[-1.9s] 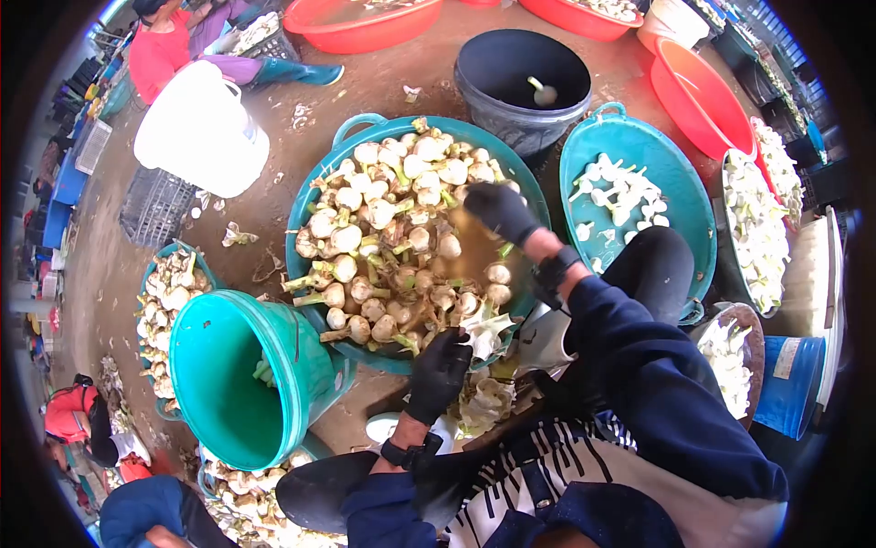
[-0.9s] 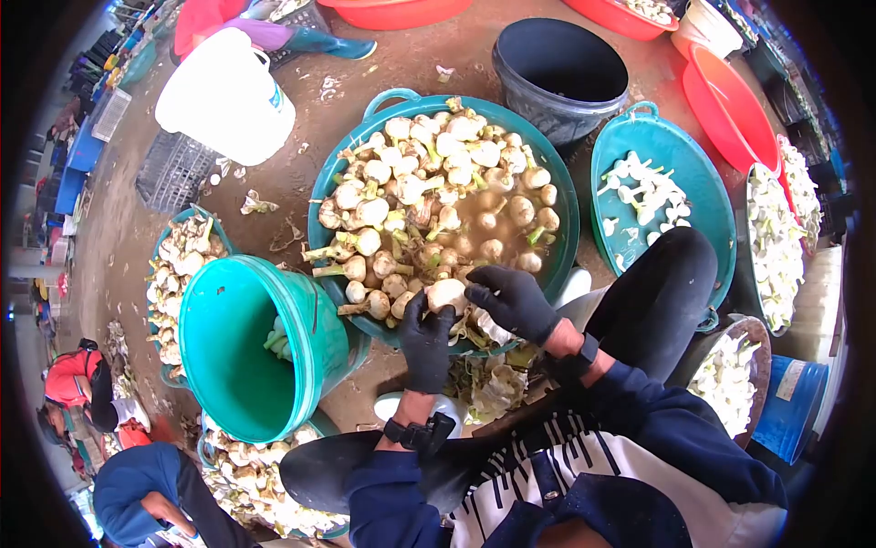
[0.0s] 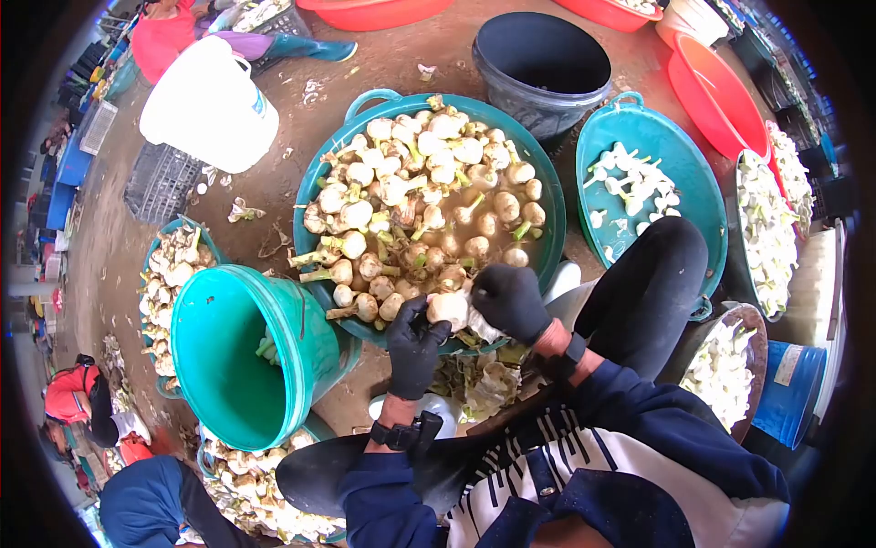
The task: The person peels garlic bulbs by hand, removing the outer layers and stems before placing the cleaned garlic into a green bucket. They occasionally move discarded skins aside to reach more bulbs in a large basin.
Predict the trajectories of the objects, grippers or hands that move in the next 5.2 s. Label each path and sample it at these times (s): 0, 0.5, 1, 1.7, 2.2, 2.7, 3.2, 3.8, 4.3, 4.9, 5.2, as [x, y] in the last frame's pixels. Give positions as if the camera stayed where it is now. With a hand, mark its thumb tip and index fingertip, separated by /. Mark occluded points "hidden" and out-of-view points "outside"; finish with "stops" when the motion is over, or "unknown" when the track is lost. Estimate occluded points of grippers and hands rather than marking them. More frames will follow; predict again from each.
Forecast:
garlic bulb: [448, 310] [450, 310] [455, 319] [455, 322] [444, 320] [461, 320] [589, 83] hidden hidden hidden hidden
garlic bulb: [506, 205] [506, 205] [506, 205] [506, 205] [506, 205] [506, 205] [506, 205] [502, 204] [433, 299] [440, 306] [451, 309]
left hand: [448, 325]/[433, 298] [443, 318]/[441, 289] [466, 329]/[457, 304] [467, 329]/[450, 303] [454, 335]/[430, 289] [476, 336]/[439, 290] [493, 356]/[496, 338] [498, 350]/[499, 330] [439, 310]/[423, 297] [447, 318]/[425, 304] [454, 322]/[434, 301]
right hand: [477, 291]/[479, 287] [475, 311]/[466, 294] [475, 318]/[475, 312] [472, 317]/[476, 311] [491, 296]/[495, 293] [459, 343]/[458, 296] [611, 97]/[573, 99] [505, 212]/[508, 201] [458, 306]/[457, 282] [465, 311]/[469, 308] [480, 298]/[482, 292]

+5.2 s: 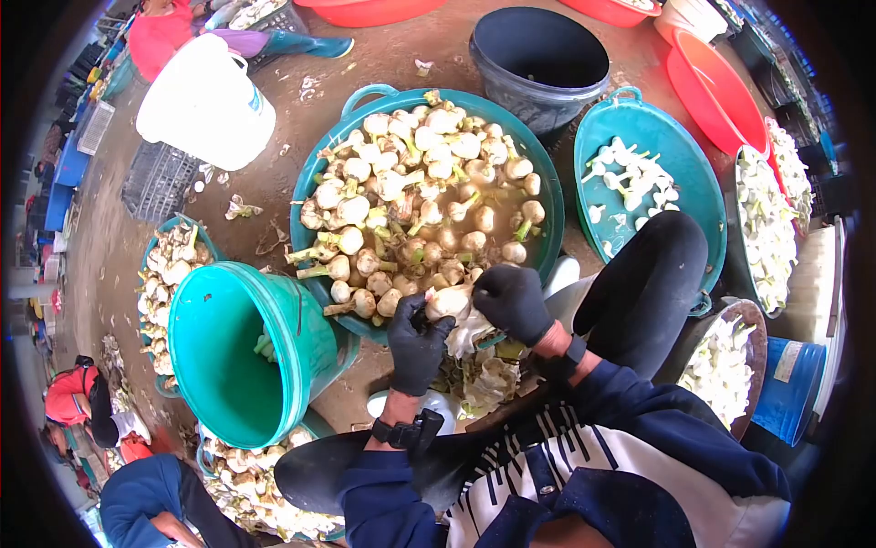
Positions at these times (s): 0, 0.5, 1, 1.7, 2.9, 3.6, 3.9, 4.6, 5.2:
garlic bulb: [449, 304] [453, 307] [460, 319] [465, 323] [562, 49] hidden hidden hidden hidden
small garlic bulb: hidden hidden hidden hidden hidden [438, 260] [432, 293] [438, 302] [441, 303]
left hand: [452, 318]/[432, 296] [441, 314]/[442, 285] [473, 335]/[467, 312] [475, 335]/[460, 306] [516, 380]/[513, 361] [426, 296]/[444, 285] [431, 301]/[425, 285] [446, 311]/[436, 305] [449, 315]/[439, 307]
right hand: [477, 293]/[480, 287] [480, 304]/[474, 289] [476, 314]/[481, 307] [476, 307]/[478, 306] [555, 109]/[551, 104] [466, 267]/[459, 251] [457, 290]/[454, 271] [462, 306]/[463, 300] [468, 309]/[467, 306]

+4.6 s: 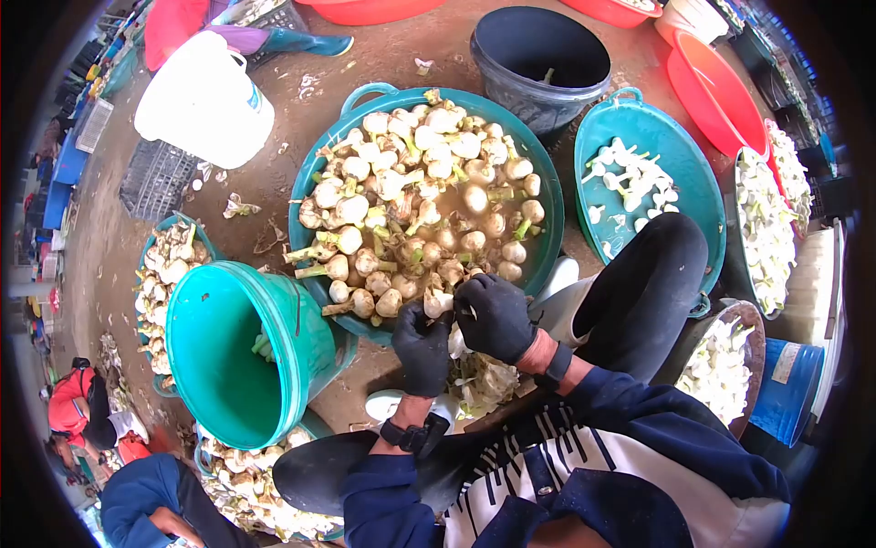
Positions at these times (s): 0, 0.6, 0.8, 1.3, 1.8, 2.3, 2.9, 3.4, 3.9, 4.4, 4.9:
small garlic bulb: [438, 303] [441, 304] [444, 306] [454, 315] [454, 311] [469, 324] [462, 320] [464, 321] [471, 332] [484, 325] [625, 197]
left hand: [446, 312]/[435, 306] [449, 316]/[439, 308] [452, 317]/[442, 309] [449, 320]/[447, 298] [463, 319]/[461, 301] [477, 335]/[470, 307] [465, 328]/[455, 295] [447, 325]/[457, 307] [464, 322]/[473, 309] [499, 338]/[493, 316] [520, 392]/[523, 376]
right hand: [462, 307]/[464, 301] [468, 311]/[467, 307] [469, 313]/[471, 308] [510, 281]/[506, 274] [476, 317]/[473, 306] [480, 315]/[481, 311] [473, 302]/[475, 306] [483, 301]/[485, 300] [470, 326]/[469, 313] [488, 312]/[491, 306] [612, 198]/[626, 170]

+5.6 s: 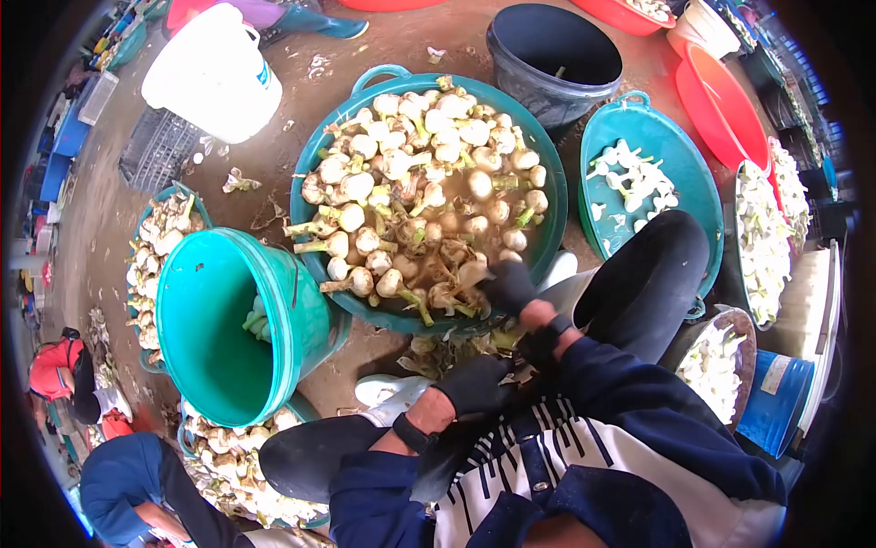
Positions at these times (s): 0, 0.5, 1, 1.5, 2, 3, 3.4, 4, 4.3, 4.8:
garlic bulb with long stem: hidden hidden [444, 296] [447, 276] [436, 279] [451, 287] [453, 294] [469, 313] [464, 309] [472, 309]
clump of garlic skins: [474, 278] [474, 380] [472, 382] [472, 382] [472, 382] hidden hidden hidden hidden hidden
left hand: [511, 389]/[511, 372] [435, 314]/[417, 320] [439, 308]/[433, 305] [434, 288]/[438, 268] [447, 294]/[418, 272] [441, 298]/[442, 267] [465, 306]/[455, 273] [480, 327]/[472, 288] [475, 318]/[463, 295] [479, 324]/[473, 291]
right hand: [478, 287]/[487, 277] [484, 376]/[475, 347] [482, 306]/[487, 304] [485, 285]/[473, 267] [458, 281]/[462, 275] [497, 280]/[489, 255] [475, 298]/[474, 287] [481, 295]/[482, 293] [479, 303]/[482, 300] [482, 288]/[486, 292]

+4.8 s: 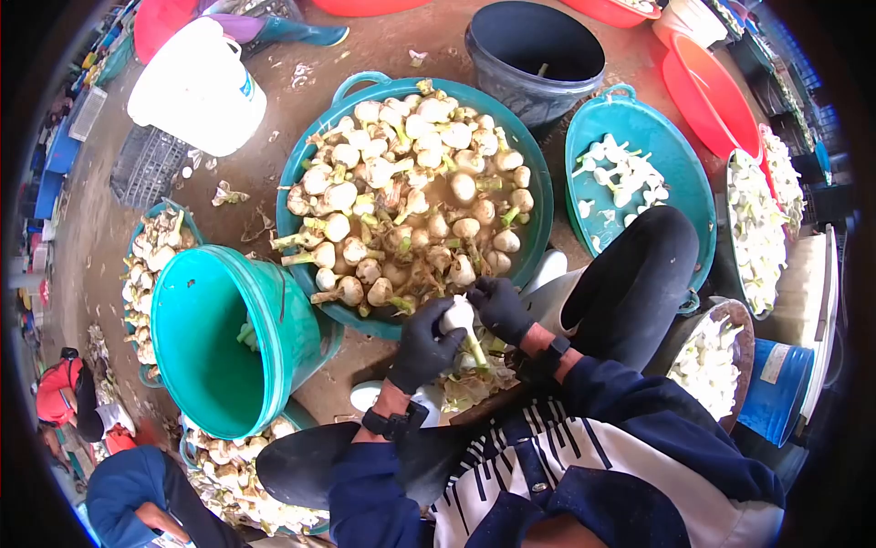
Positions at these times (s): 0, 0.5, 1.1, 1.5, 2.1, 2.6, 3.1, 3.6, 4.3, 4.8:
garlic bulb with long stem: [457, 315] [427, 305] [559, 49] hidden hidden hidden hidden hidden hidden hidden
left hand: [464, 331]/[457, 298] [428, 296]/[437, 298] [508, 398]/[503, 374] [481, 337]/[475, 321] [419, 300]/[410, 288] [416, 291]/[413, 287] [425, 298]/[402, 275] [421, 298]/[406, 278] [433, 309]/[426, 282] [433, 309]/[428, 276]
right hand: [467, 293]/[472, 297] [454, 332]/[450, 296] [506, 160]/[508, 145] [462, 276]/[468, 260] [440, 303]/[449, 278] [429, 295]/[424, 271] [435, 294]/[438, 266] [436, 291]/[438, 274] [450, 299]/[455, 293] [487, 272]/[477, 257]

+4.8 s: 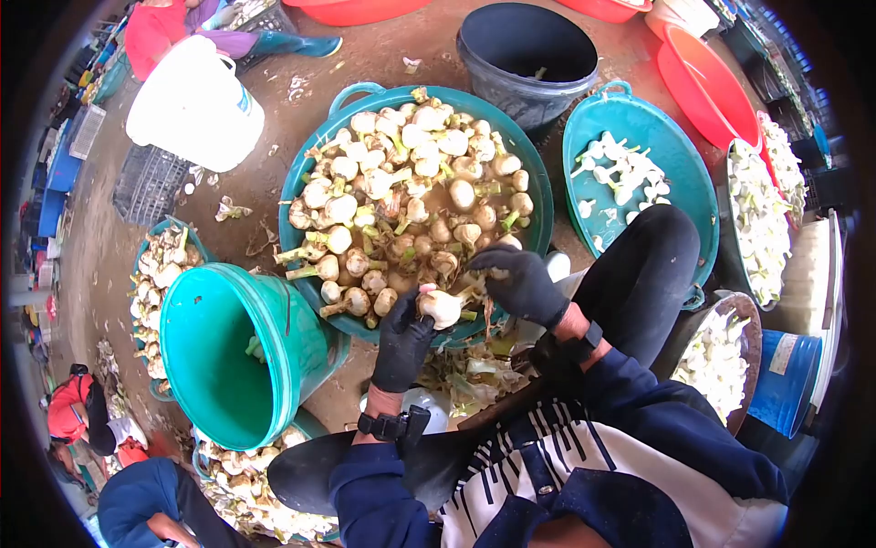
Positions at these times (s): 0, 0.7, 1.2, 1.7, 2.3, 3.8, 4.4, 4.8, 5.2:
garlic bulb: [439, 308] [447, 323] [448, 315] [468, 329] [451, 312] [453, 312] [468, 329] [468, 310] [400, 304]
left hand: [435, 319]/[429, 287] [461, 339]/[452, 301] [461, 321]/[445, 303] [473, 341]/[462, 302] [462, 325]/[451, 315] [459, 336]/[449, 302] [479, 344]/[464, 318] [464, 340]/[454, 312] [406, 315]/[393, 283]
right hand: [487, 280]/[477, 265] [466, 317]/[465, 308] [464, 309]/[462, 302] [468, 321]/[470, 311] [459, 297]/[463, 297] [469, 300]/[465, 303] [471, 292]/[469, 296] [482, 291]/[476, 290] [457, 365]/[452, 340]

